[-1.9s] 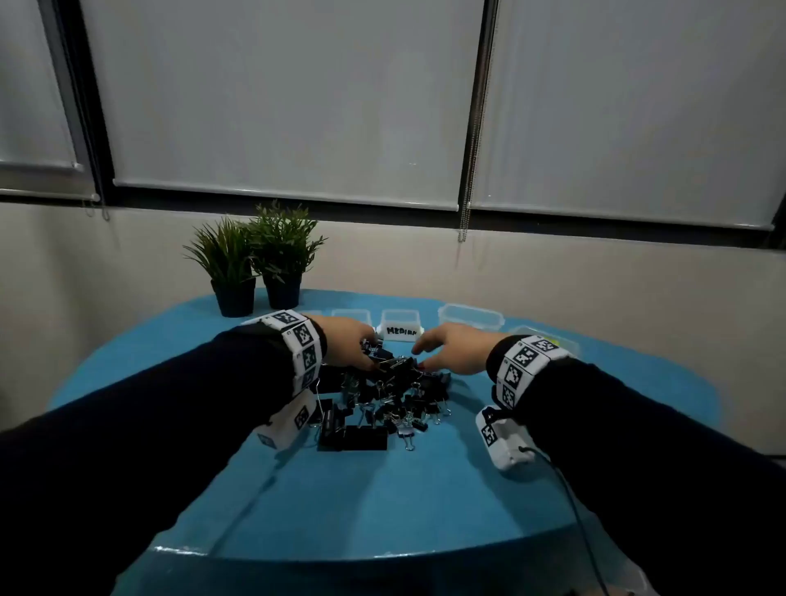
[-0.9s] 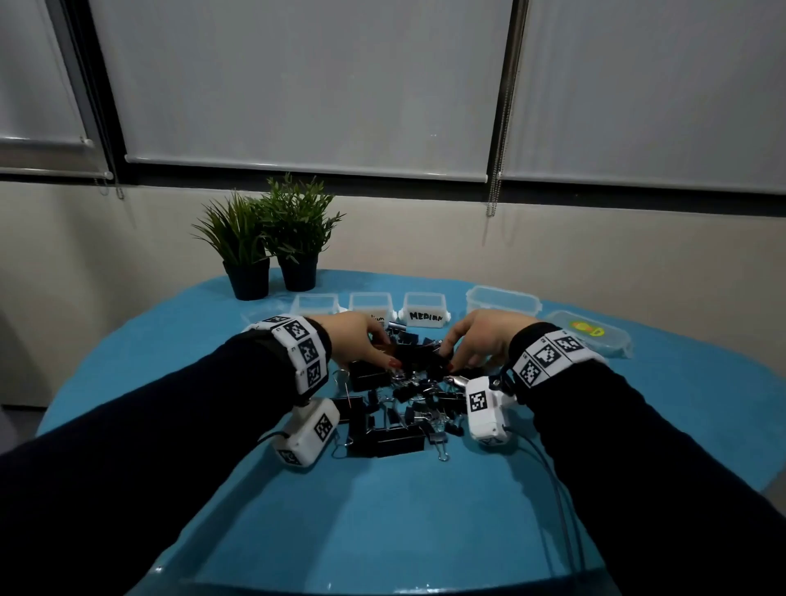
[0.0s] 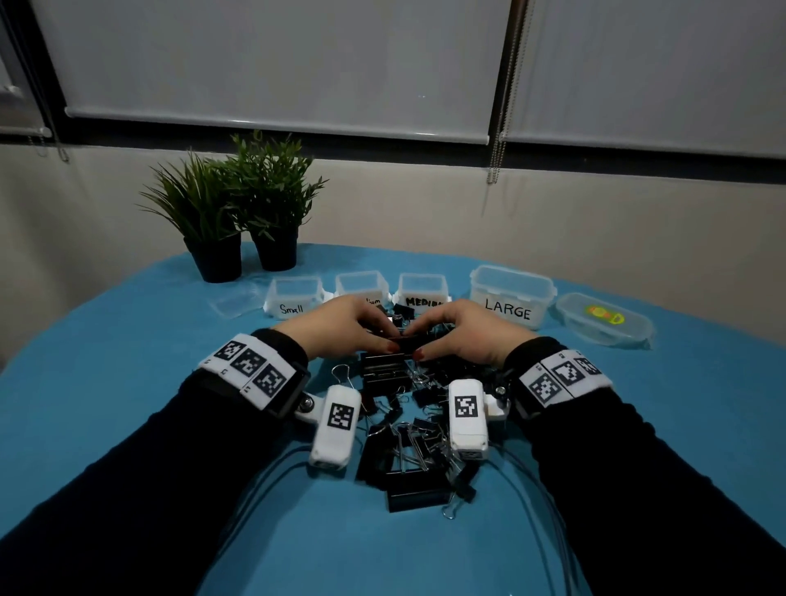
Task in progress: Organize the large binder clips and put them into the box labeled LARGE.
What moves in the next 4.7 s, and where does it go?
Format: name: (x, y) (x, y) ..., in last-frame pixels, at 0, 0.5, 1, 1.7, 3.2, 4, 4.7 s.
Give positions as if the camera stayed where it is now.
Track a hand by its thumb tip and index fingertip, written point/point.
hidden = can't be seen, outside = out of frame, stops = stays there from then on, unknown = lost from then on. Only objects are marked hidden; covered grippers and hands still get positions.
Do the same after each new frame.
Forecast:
pile of black binder clips: (415, 418) (415, 418) (415, 418) (415, 418) (415, 418) (460, 435) (439, 447)
bunch of large black binder clips: (411, 340) (398, 344) (406, 314) (411, 313) (459, 323) (512, 349) (514, 339)
left hand: (397, 345)/(400, 334) (382, 375)/(380, 350) (384, 302)/(388, 311) (395, 302)/(397, 293) (443, 350)/(439, 315) (501, 383)/(492, 334) (524, 428)/(498, 385)
right hand: (414, 355)/(405, 333) (414, 354)/(412, 336) (412, 316)/(417, 315) (407, 286)/(414, 290) (438, 301)/(446, 293) (504, 322)/(503, 319) (503, 311)/(504, 310)

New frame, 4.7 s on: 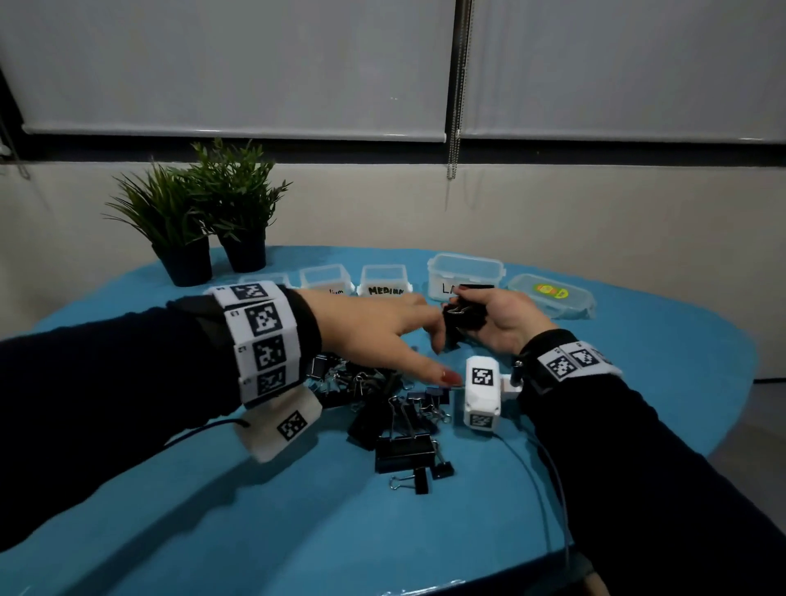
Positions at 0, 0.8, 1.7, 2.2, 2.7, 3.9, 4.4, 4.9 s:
pile of black binder clips: (381, 406) (333, 329) (340, 325) (338, 357) stops
bunch of large black binder clips: (464, 317) (468, 326) (473, 326) (459, 336) (432, 339) stops
bunch of large black binder clips: hidden hidden hidden hidden hidden (392, 286) (376, 296) (444, 282)
left hand: (455, 384)/(440, 354) (435, 387)/(447, 360) (456, 407)/(441, 353) (361, 294)/(385, 288) (276, 318)/(277, 312) (289, 278)/(282, 298) (355, 289)/(363, 284) (293, 319)/(306, 307)
right hand: (454, 293)/(454, 292) (462, 301)/(459, 298) (464, 309)/(465, 295) (443, 310)/(452, 294) (365, 320)/(358, 306) (387, 275)/(379, 287) (365, 276)/(368, 275) (433, 265)/(441, 260)

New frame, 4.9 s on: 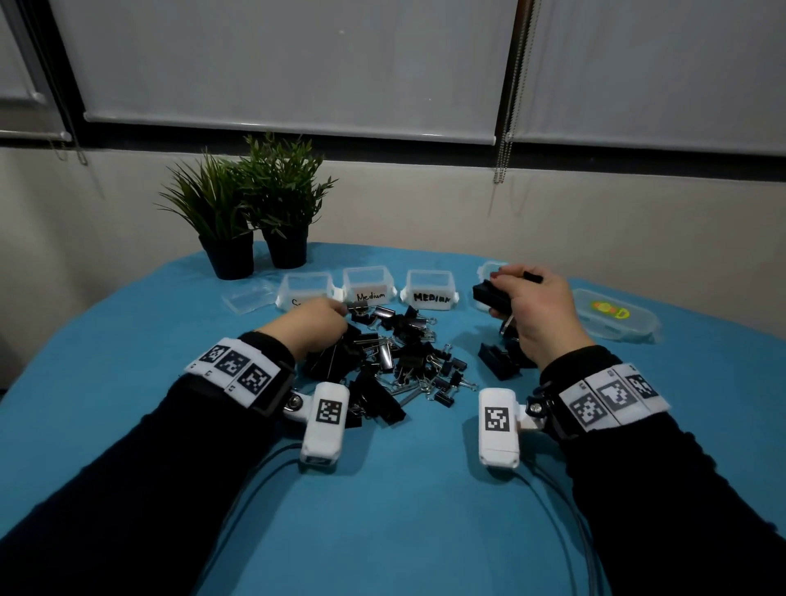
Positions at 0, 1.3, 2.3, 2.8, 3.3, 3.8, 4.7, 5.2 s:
pile of black binder clips: (391, 362) (391, 362) (385, 354) (386, 370) (393, 369) (350, 370) (360, 382) (378, 422)
large black binder clip: hidden (421, 296) (470, 343) (465, 334) hidden hidden hidden hidden
left hand: (339, 322)/(351, 309) (414, 301)/(409, 290) (439, 382)/(450, 350) (424, 324)/(425, 299) (422, 332)/(399, 330) (347, 339)/(312, 317) (351, 438)/(351, 325) (372, 396)/(375, 355)
right hand: (491, 275)/(499, 270) (412, 326)/(413, 296) (524, 330)/(499, 323) (463, 349)/(446, 344) (451, 392)/(464, 358) (404, 318)/(400, 310) (354, 329)/(336, 328) (396, 334)/(389, 321)

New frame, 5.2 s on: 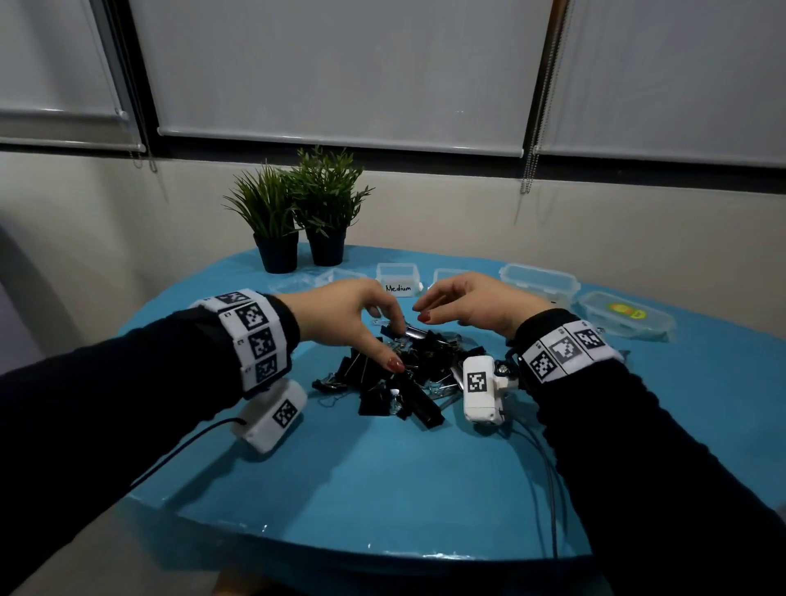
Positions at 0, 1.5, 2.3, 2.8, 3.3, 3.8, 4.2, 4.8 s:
bunch of large black binder clips: hidden (361, 363) (416, 283) (466, 277) (445, 266) (465, 281) (475, 275) (551, 315)
left hand: (402, 366)/(405, 334) (378, 359)/(371, 346) (413, 253)/(401, 262) (476, 291)/(480, 288) (455, 245)/(451, 258) (477, 254)/(478, 268) (478, 269)/(455, 253) (393, 357)/(385, 328)
right hand: (424, 320)/(417, 310) (413, 336)/(405, 309) (429, 303)/(423, 269) (492, 264)/(466, 263) (466, 264)/(466, 242) (482, 229)/(445, 260) (480, 250)/(471, 257) (565, 318)/(570, 310)

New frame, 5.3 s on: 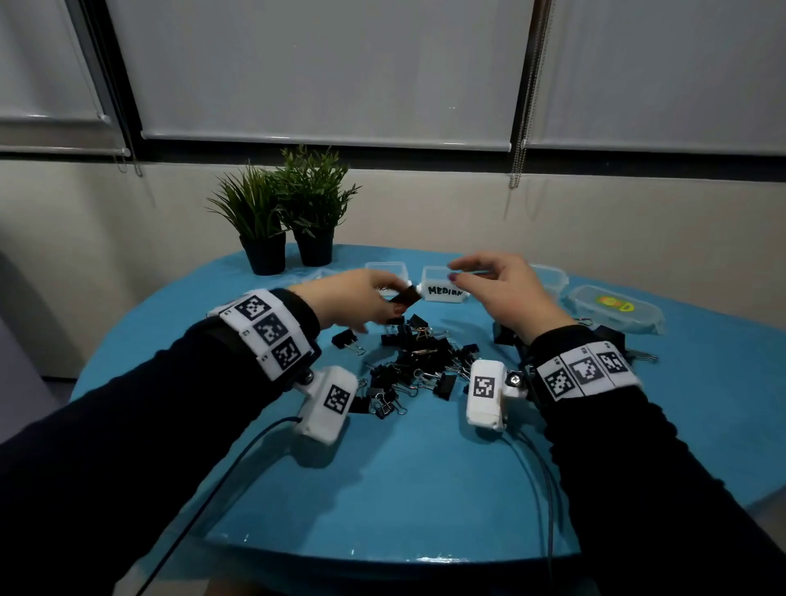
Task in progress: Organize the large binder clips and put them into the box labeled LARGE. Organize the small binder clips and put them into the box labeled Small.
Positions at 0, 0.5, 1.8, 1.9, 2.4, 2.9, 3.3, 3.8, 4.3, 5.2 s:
pile of black binder clips: (413, 364) (413, 364) (406, 365) (406, 364) (408, 362) (419, 359) (427, 360) (394, 351) stops
large black binder clip: (407, 297) (475, 287) hidden hidden hidden hidden hidden hidden hidden hidden
left hand: (399, 309)/(411, 292) (439, 305)/(422, 254) (393, 336)/(391, 329) (405, 335)/(404, 328) (329, 381)/(334, 320) (365, 395)/(368, 357) (386, 343)/(384, 333) (318, 341)/(315, 336) (307, 331)/(299, 325) (316, 318)/(319, 310)
right hand: (452, 275)/(451, 270) (477, 281)/(468, 278) (448, 368)/(456, 349) (449, 363)/(457, 348) (436, 351)/(453, 332) (464, 381)/(462, 349) (438, 333)/(430, 310) (401, 400)/(391, 385) (403, 377)/(397, 360) (331, 305)/(333, 304)

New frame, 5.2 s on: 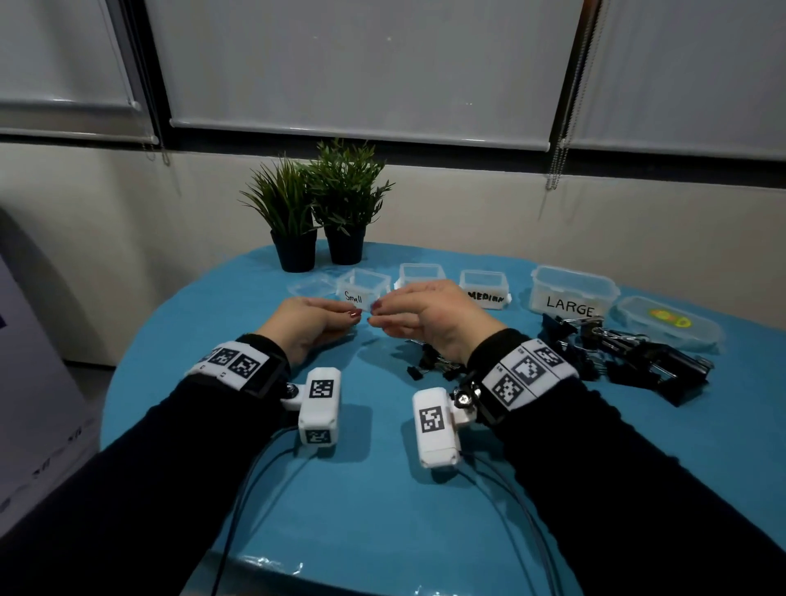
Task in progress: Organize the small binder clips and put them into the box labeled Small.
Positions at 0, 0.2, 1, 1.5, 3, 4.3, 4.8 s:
small black binder clip: (367, 315) (371, 319) (381, 326) (381, 325) hidden hidden hidden
left hand: (355, 321)/(357, 312) (352, 307)/(353, 308) (343, 317)/(341, 320) (387, 313)/(379, 315) (427, 351)/(399, 346) (376, 365)/(361, 352) (388, 348)/(384, 338)
right hand: (377, 310)/(377, 308) (374, 316)/(372, 314) (384, 335)/(382, 321) (377, 336)/(376, 311) (487, 346)/(489, 334) (433, 392)/(435, 375) (456, 376)/(446, 361)

